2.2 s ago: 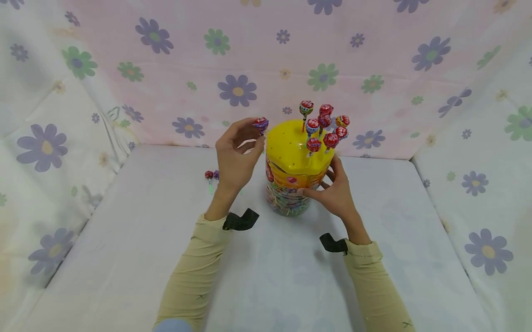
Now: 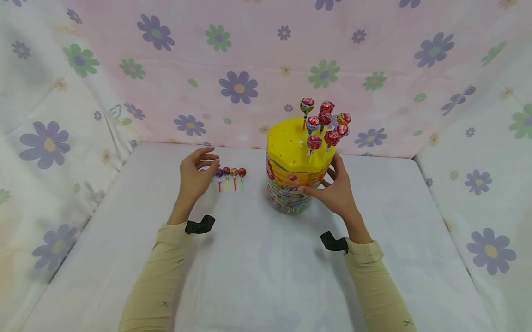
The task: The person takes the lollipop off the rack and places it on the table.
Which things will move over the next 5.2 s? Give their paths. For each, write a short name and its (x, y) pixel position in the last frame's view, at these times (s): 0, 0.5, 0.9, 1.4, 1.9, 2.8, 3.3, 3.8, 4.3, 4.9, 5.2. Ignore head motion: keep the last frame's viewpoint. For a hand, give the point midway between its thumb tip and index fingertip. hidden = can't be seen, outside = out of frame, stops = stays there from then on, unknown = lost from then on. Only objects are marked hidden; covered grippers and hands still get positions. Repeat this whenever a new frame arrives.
green lollipop with red stick: (307, 106) (307, 106) (307, 106) (307, 99) (258, 103) (192, 169) (194, 173) stops
left hand: (213, 154) (272, 120) (300, 109) (300, 102) (251, 106) (187, 170) (188, 174) (186, 175) (216, 147) (292, 128) (304, 126)

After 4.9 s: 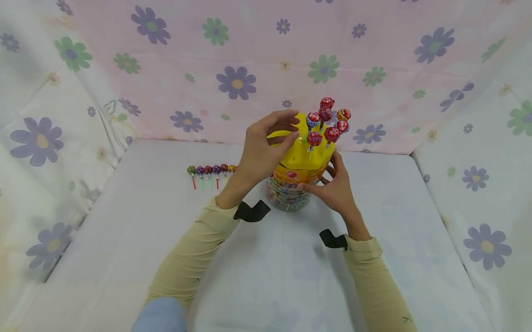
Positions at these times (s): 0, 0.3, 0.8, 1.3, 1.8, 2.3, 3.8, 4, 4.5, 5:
blue lollipop with green stick: (313, 120) (313, 121) (313, 116) (269, 112) (242, 161) (236, 181) stops
red lollipop with yellow stick: (314, 139) (314, 139) (314, 139) (314, 139) (314, 139) (314, 139) (314, 139) (316, 141) (314, 128) (246, 146)
left hand: (292, 125) (304, 123) (305, 119) (263, 117) (236, 162) (230, 182) (300, 147) (307, 146) (303, 133) (241, 150)

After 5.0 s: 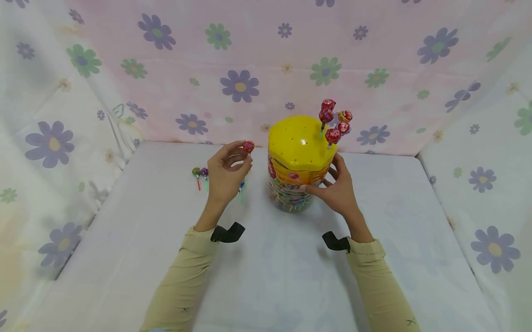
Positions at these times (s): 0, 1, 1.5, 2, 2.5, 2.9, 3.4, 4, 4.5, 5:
red lollipop with yellow stick: (249, 148) (232, 184) stops
dark red lollipop with green stick: (326, 116) (326, 116) (326, 116) (326, 116) (326, 116) (326, 116) (328, 114) (283, 114) (240, 140) (222, 164)
left hand: (244, 152) (225, 187) (225, 184) (247, 154) (295, 128) (316, 119) (321, 117) (276, 117) (235, 144) (217, 166)

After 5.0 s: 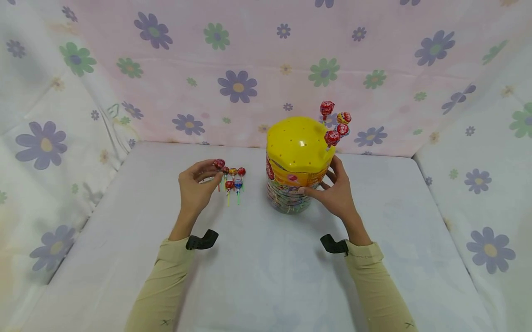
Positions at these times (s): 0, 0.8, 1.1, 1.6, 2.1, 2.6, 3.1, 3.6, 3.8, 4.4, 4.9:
dark red lollipop with green stick: (219, 165) (220, 185) stops
pink-red lollipop with yellow stick: (327, 109) (327, 109) (327, 109) (327, 109) (327, 109) (327, 109) (329, 108) (330, 99) (323, 103) (245, 135) (215, 172)
left hand: (214, 168) (214, 187) (215, 187) (218, 178) (249, 144) (297, 118) (322, 112) (325, 104) (317, 107) (242, 137) (210, 173)

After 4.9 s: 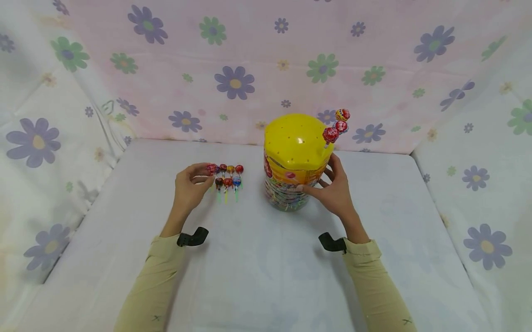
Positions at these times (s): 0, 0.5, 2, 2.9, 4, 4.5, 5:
pink-red lollipop with yellow stick: (212, 170) (211, 182) hidden (210, 185) stops
red and white lollipop with yellow stick: (331, 136) (331, 136) (331, 136) (331, 135) (326, 129) (303, 131) (275, 137)
left hand: (207, 171) (205, 183) (252, 153) (324, 141) (320, 131) (296, 135) (269, 141)

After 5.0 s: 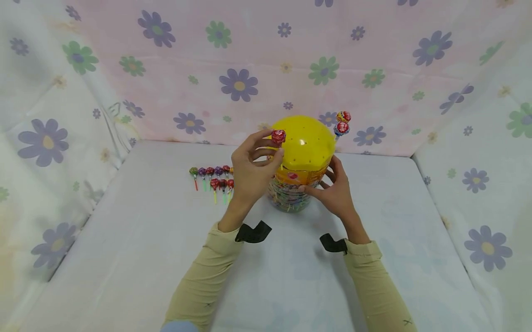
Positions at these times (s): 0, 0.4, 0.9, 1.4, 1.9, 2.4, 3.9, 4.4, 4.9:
green lollipop with red stick: (194, 172) (194, 172) (194, 172) (194, 172) (192, 172) (176, 179) stops
red and white lollipop with yellow stick: (278, 137) (246, 148) (207, 172) (204, 182) stops
blue and red lollipop: (342, 129) (342, 129) (342, 129) (342, 129) (342, 129) (342, 129) (342, 129) (344, 130) (349, 118)
left hand: (273, 141) (242, 151) (204, 173) (198, 183) (199, 185) (199, 185) (329, 138) (338, 131) (343, 120)

